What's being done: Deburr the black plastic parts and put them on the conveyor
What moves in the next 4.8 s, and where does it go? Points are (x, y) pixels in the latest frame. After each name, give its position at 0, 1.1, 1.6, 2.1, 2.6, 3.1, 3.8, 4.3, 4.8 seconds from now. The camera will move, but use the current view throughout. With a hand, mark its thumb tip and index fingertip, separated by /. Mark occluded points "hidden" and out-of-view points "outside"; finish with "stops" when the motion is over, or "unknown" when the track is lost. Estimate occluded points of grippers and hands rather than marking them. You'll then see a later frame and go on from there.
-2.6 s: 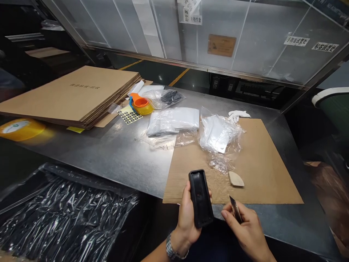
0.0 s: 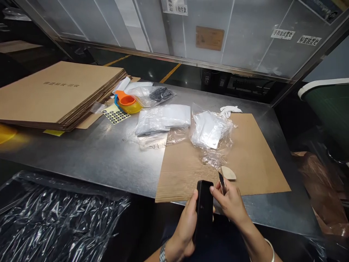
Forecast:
black plastic shell: (204, 215) (207, 212) (206, 211) (209, 215) (202, 202) (194, 215) (196, 216) (195, 218) (196, 219)
utility knife: (223, 186) (226, 188) (222, 193) (229, 194) (228, 222) (210, 210) (206, 211) (207, 205) (206, 209)
left hand: (198, 188)/(210, 197) (199, 194)/(210, 202) (197, 197)/(203, 195) (205, 203)/(211, 187) (182, 186)/(193, 178) (188, 197)/(190, 186) (190, 201)/(191, 186) (190, 200)/(192, 187) (191, 205)/(193, 190)
right hand: (211, 188)/(215, 192) (215, 185)/(217, 197) (211, 192)/(211, 198) (216, 200)/(212, 200) (217, 222)/(213, 203) (211, 215)/(207, 213) (208, 215)/(206, 215) (212, 206)/(211, 214) (208, 213)/(206, 215)

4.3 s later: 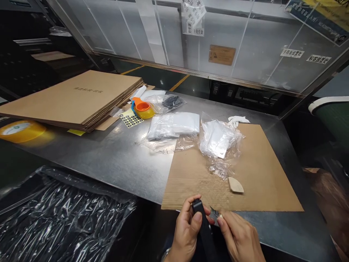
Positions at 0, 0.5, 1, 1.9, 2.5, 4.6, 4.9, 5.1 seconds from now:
black plastic shell: (204, 230) (206, 232) (204, 233) (204, 229) (206, 231) (220, 189) stops
utility knife: (216, 218) (215, 222) (215, 215) (221, 216) (231, 206) hidden hidden (250, 188)
left hand: (200, 211)/(201, 197) (201, 216)/(202, 200) (200, 215)/(202, 200) (207, 221)/(205, 204) (204, 214)/(205, 203) unknown
right hand: (221, 220)/(219, 228) (217, 226)/(214, 228) (218, 219)/(218, 228) (209, 213)/(213, 224) (220, 203)/(223, 215) (216, 153)/(217, 150) (217, 152)/(219, 149) (220, 150)/(220, 148)

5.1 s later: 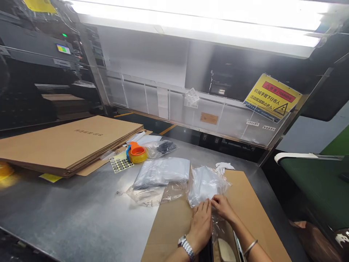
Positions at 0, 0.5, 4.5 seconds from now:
black plastic shell: (207, 253) (207, 253) outside
left hand: (209, 217)/(212, 202) (211, 208)/(214, 205) outside
right hand: (208, 200)/(209, 197) (213, 202)/(213, 204) outside/(203, 256)

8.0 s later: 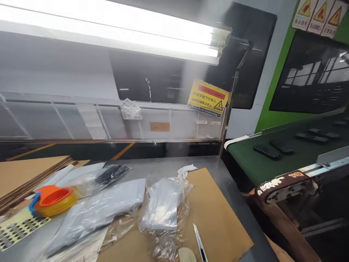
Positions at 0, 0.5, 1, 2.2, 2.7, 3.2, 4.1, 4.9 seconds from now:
black plastic shell: (267, 151) (263, 152) (183, 250) outside outside outside outside outside
beige wedge-shaped sanding pad: (187, 255) (187, 255) (187, 255) outside outside outside outside outside

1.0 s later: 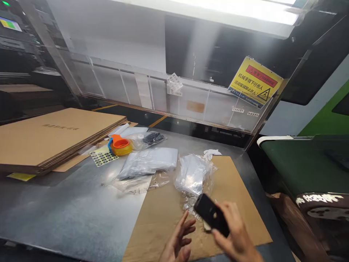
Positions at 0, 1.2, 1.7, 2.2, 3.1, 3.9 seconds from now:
black plastic shell: (213, 215) outside outside (170, 261) (176, 261) (169, 250)
beige wedge-shaped sanding pad: (207, 226) outside (186, 250) (202, 254) outside (205, 238)
left hand: (183, 246)/(187, 217) outside outside/(180, 232) (161, 229)/(181, 243) (169, 234)/(185, 247) (166, 233)/(170, 231)
right hand: (215, 225)/(214, 202) outside/(170, 261) outside/(184, 235) outside/(196, 245) outside (202, 246)/(198, 231)

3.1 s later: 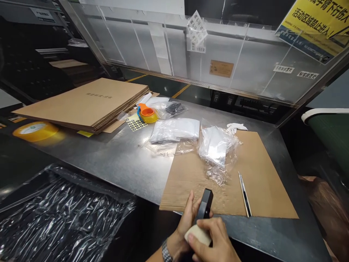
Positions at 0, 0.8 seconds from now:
black plastic shell: (203, 213) (197, 204)
beige wedge-shaped sanding pad: (198, 236) (228, 201)
left hand: (198, 193)/(212, 206) (195, 191)/(198, 191)
right hand: (197, 240)/(194, 222) (226, 207)/(223, 195)

